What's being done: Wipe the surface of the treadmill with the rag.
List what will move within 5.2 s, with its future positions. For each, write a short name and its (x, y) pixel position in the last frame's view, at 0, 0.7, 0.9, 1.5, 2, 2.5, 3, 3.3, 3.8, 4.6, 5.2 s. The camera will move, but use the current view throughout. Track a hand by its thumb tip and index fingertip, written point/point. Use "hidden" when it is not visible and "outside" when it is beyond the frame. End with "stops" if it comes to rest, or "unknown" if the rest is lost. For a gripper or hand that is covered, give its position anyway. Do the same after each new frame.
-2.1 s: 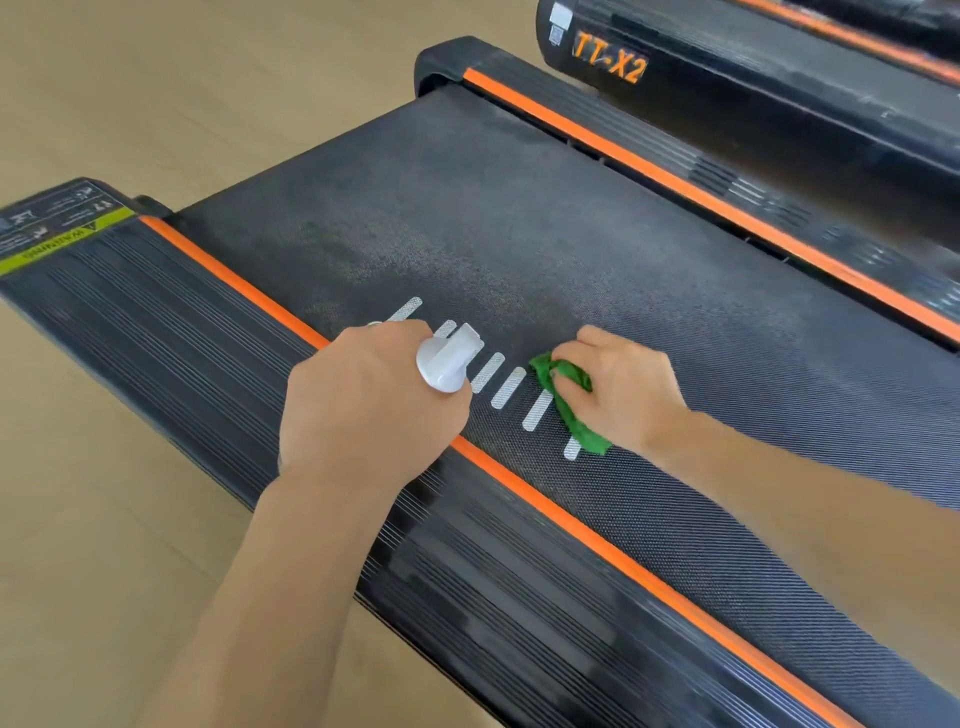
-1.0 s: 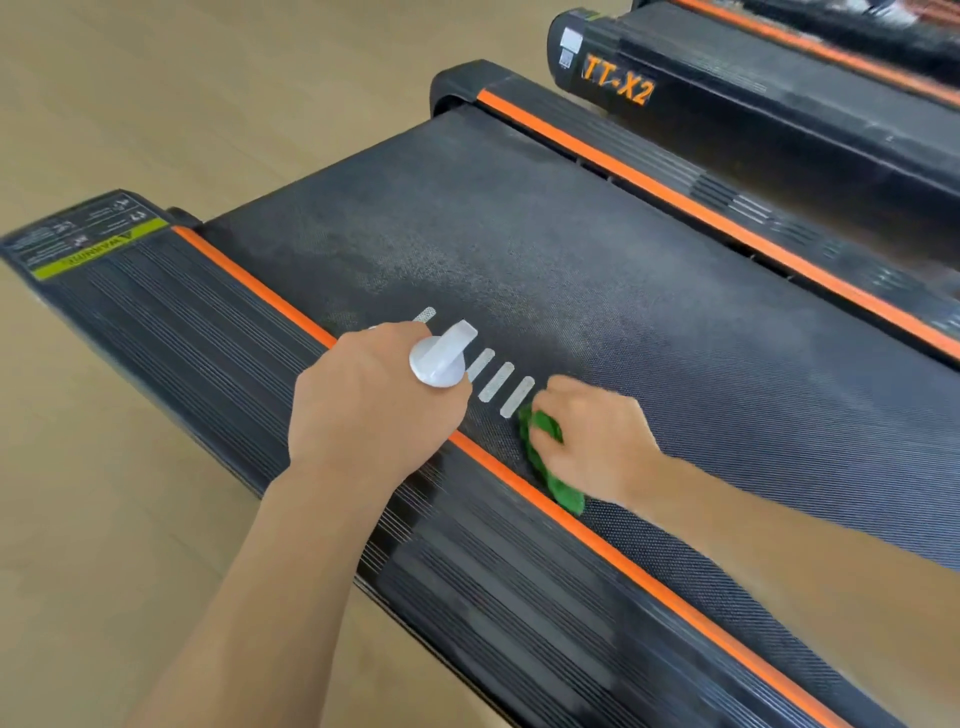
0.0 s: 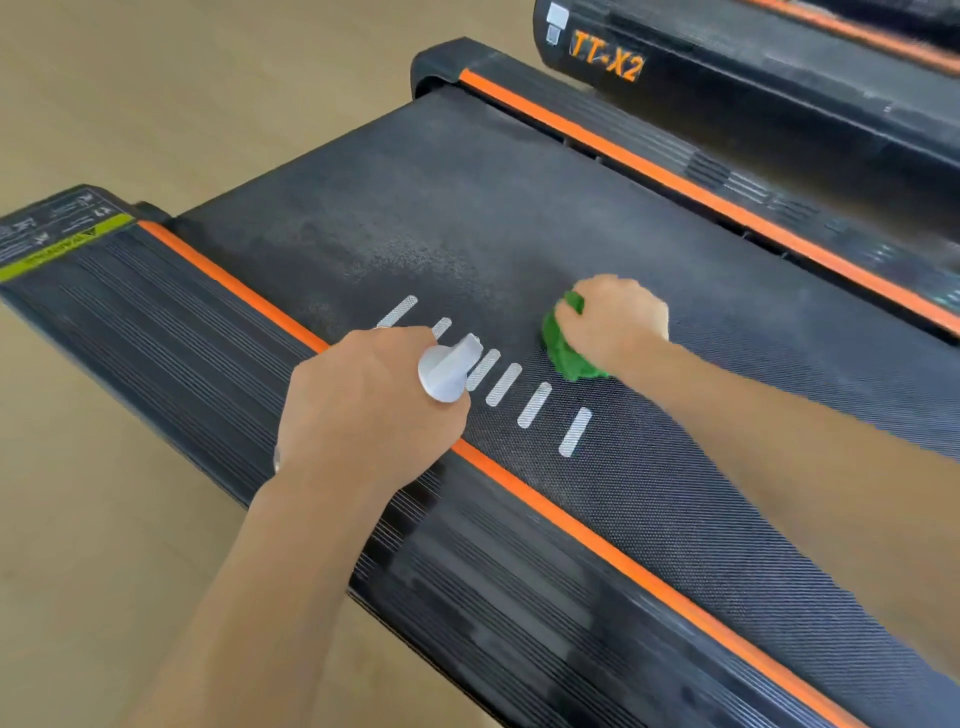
clear spray bottle with white nozzle: (442, 378) (437, 376) (449, 382) (451, 382) (439, 376) (448, 383) (428, 374) (465, 390) (494, 380) (499, 374) (518, 367)
green rag: (569, 339) (544, 448) (572, 380) (541, 424) (536, 405) (532, 403) (549, 418) (544, 384) (550, 412) (629, 479) (628, 481)
left hand: (444, 364)/(436, 399) (438, 366)/(419, 393) (447, 367)/(444, 403) (450, 366)/(424, 393) (442, 362)/(427, 399) (455, 366)/(437, 400) (436, 362)/(412, 387) (469, 374)/(440, 401) (512, 366)/(476, 388) (513, 369)/(479, 386) (526, 368)/(496, 377)
right hand: (565, 301)/(580, 318) (530, 404)/(545, 423) (563, 339)/(575, 360) (523, 378)/(541, 391) (524, 370)/(540, 379) (514, 358)/(527, 367) (525, 380)/(537, 389) (521, 344)/(532, 354) (527, 367)/(539, 379) (618, 438)/(633, 454) (620, 436)/(633, 454)

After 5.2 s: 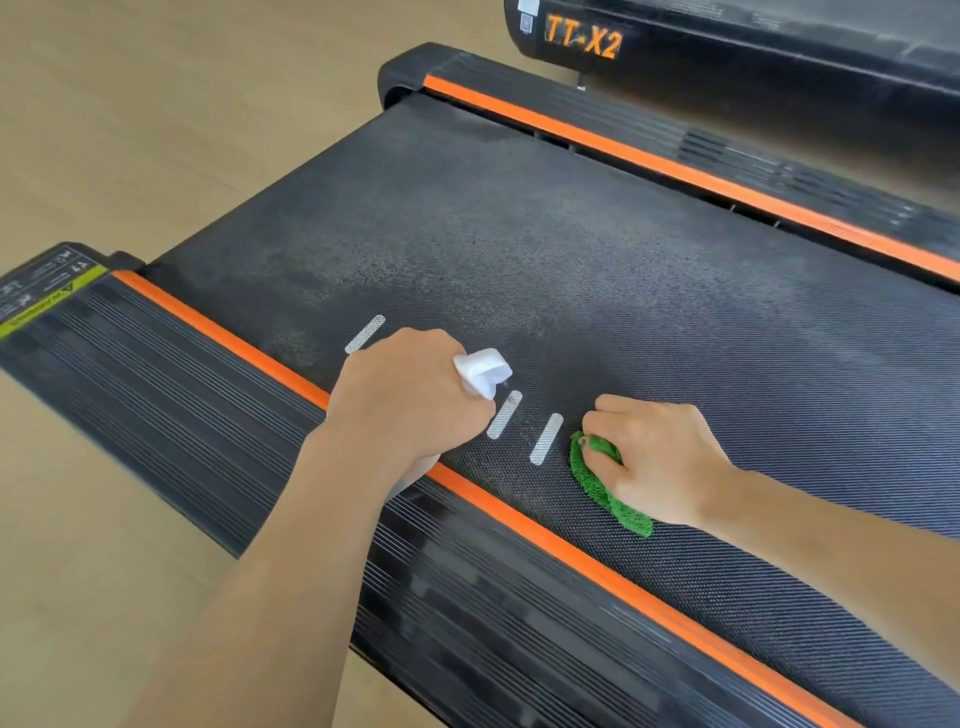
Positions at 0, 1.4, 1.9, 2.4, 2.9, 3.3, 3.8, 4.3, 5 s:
clear spray bottle with white nozzle: (474, 380) (491, 381) (480, 385) (405, 393) (373, 382) (380, 383) (387, 379) (376, 373) (371, 372)
green rag: (605, 483) (604, 483) (603, 483) (585, 400) (529, 389) (530, 415) (528, 344) (503, 304) (502, 404)
left hand: (482, 380)/(452, 393) (493, 384)/(464, 395) (491, 394)/(464, 401) (450, 386)/(437, 376) (407, 366)/(395, 374) (408, 368)/(392, 383) (409, 362)/(398, 373) (403, 362)/(390, 373) (396, 361)/(384, 385)
right hand: (592, 438)/(610, 455) (590, 440)/(604, 452) (590, 439)/(601, 450) (576, 354)/(586, 365) (509, 348)/(527, 361) (507, 373)/(526, 381) (512, 299)/(524, 315) (492, 303)/(522, 270) (490, 386)/(505, 378)

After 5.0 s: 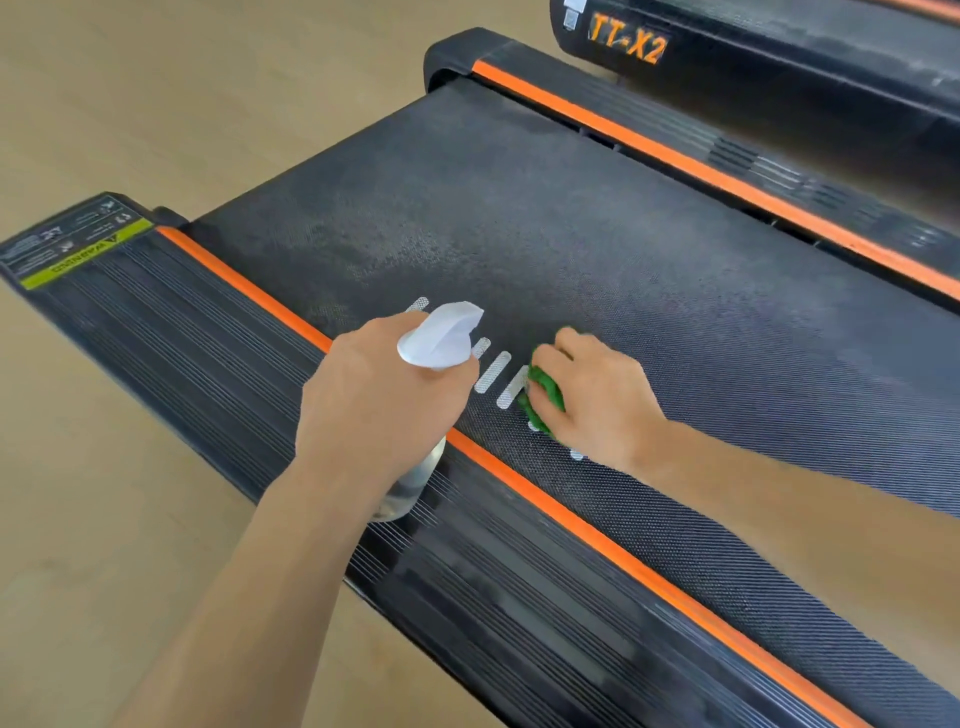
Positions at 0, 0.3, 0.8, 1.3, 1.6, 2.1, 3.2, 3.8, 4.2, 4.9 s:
clear spray bottle with white nozzle: (434, 351) (479, 367) (464, 365) (456, 362) (469, 367) (464, 365) (422, 397) (459, 331) (439, 347) (435, 340)
green rag: (545, 396) (569, 340) (547, 328) (546, 346) (546, 355) (545, 326) (580, 429) (566, 420) (544, 399) (560, 429)
left hand: (460, 342)/(443, 366) (488, 354)/(464, 385) (490, 363)/(468, 369) (479, 362)/(458, 384) (492, 360)/(470, 378) (490, 358)/(467, 374) (500, 363)/(481, 379) (515, 319)/(498, 301) (481, 343)/(474, 332) (476, 335)/(459, 342)
right hand: (535, 378)/(548, 371) (561, 316)/(576, 314) (543, 311)/(563, 304) (546, 339)/(572, 342) (540, 338)/(561, 338) (543, 307)/(566, 305) (568, 404)/(591, 380) (562, 429)/(555, 411) (541, 394)/(541, 380) (552, 421)/(541, 402)

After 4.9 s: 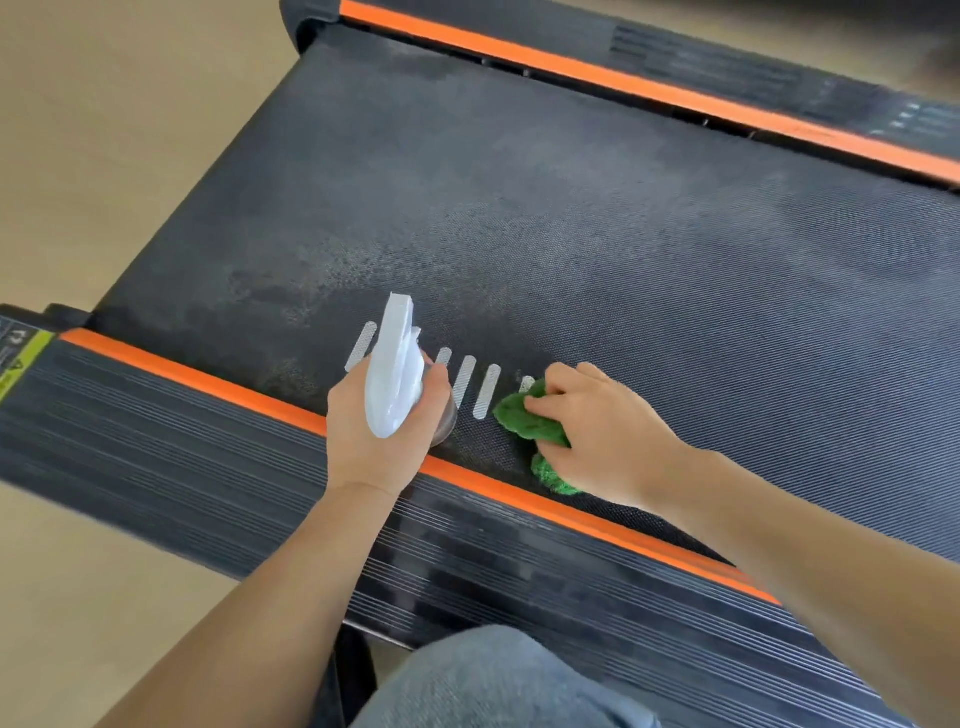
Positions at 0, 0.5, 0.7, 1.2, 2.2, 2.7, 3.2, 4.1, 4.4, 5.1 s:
green rag: (540, 429) (538, 425) (529, 387) (534, 394) (534, 421) (544, 383) (573, 381) (491, 392) (558, 345) (521, 346)
left hand: (435, 366)/(420, 378) (436, 366)/(424, 376) (437, 369)/(424, 379) (439, 368)/(430, 356) (436, 371)/(429, 368) (441, 366)/(428, 349) (442, 370)/(432, 365) stops
right hand: (531, 427)/(515, 405) (532, 442)/(522, 409) (518, 372)/(508, 365) (517, 360)/(527, 364) (532, 363)/(544, 354) (551, 343)/(569, 349) (604, 339)/(617, 357) (493, 400)/(507, 405) (575, 323)/(588, 332) (518, 380)/(531, 365)

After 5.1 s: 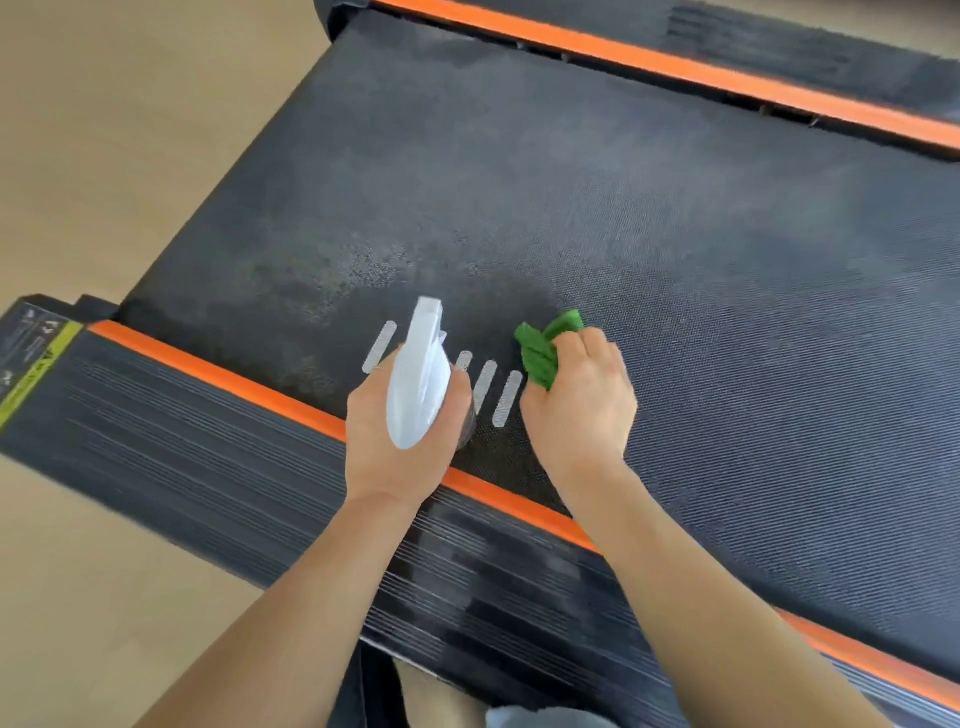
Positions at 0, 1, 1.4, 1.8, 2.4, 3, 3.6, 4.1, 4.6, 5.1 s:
green rag: (545, 350) (553, 328) (589, 326) (529, 422) (584, 436) (561, 360) (544, 355) (541, 380) (553, 359) (548, 354)
right hand: (540, 386)/(555, 370) (547, 348)/(572, 341) (599, 302)/(602, 327) (525, 432)/(532, 428) (569, 419)/(580, 426) (554, 332)/(568, 351) (544, 373)/(552, 366) (538, 399)/(542, 391) (542, 398)/(561, 373) (537, 379)/(556, 362)

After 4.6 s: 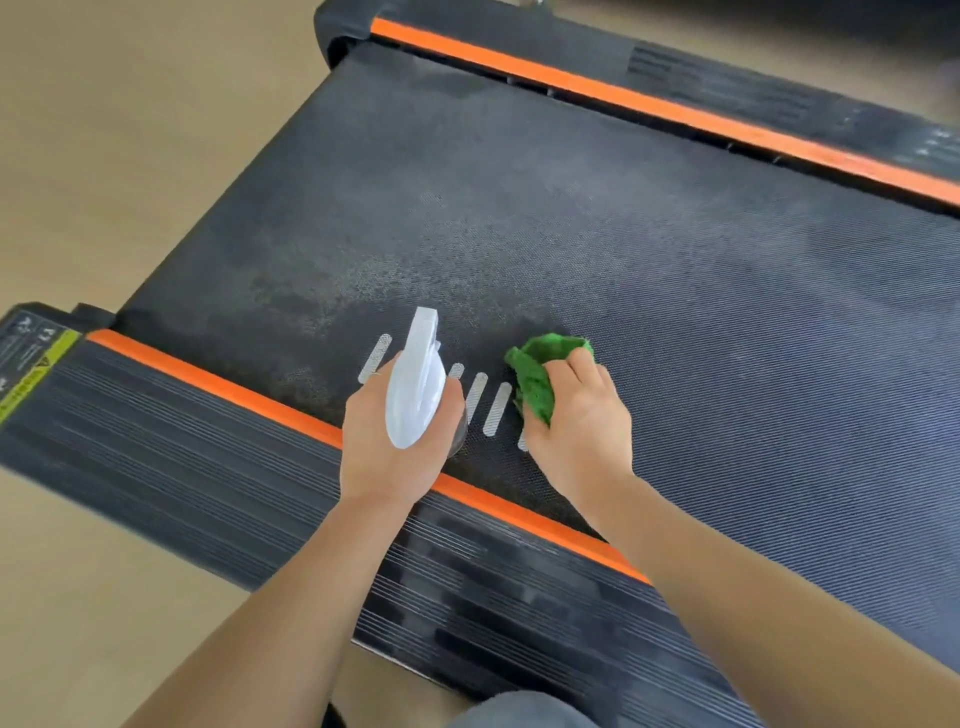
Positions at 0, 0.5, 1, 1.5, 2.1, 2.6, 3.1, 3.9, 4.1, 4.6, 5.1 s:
clear spray bottle with white nozzle: (417, 393) (418, 398) (412, 394) (419, 389) (452, 444) (370, 470) (382, 446) (289, 455) (227, 466) (254, 445) (277, 448)
green rag: (542, 372) (536, 368) (534, 367) (531, 366) (546, 388) (537, 387) (594, 400) (506, 323) (428, 386) (465, 350) (476, 418)
left hand: (451, 374)/(444, 376) (453, 379)/(446, 363) (443, 383)/(431, 395) (457, 380)/(450, 386) (510, 459)/(534, 411) (468, 419)/(432, 448) (466, 397)/(442, 426) (378, 394)/(354, 406) (328, 403)/(314, 408) (353, 385)/(328, 405) (367, 397)/(347, 407)
right hand: (530, 409)/(548, 386) (526, 392)/(544, 375) (524, 379)/(542, 365) (519, 380)/(534, 357) (531, 387)/(539, 371) (530, 390)/(537, 372) (591, 414)/(604, 386) (504, 321)/(524, 303) (430, 415)/(436, 386) (459, 381)/(472, 354) (504, 432)/(481, 401)

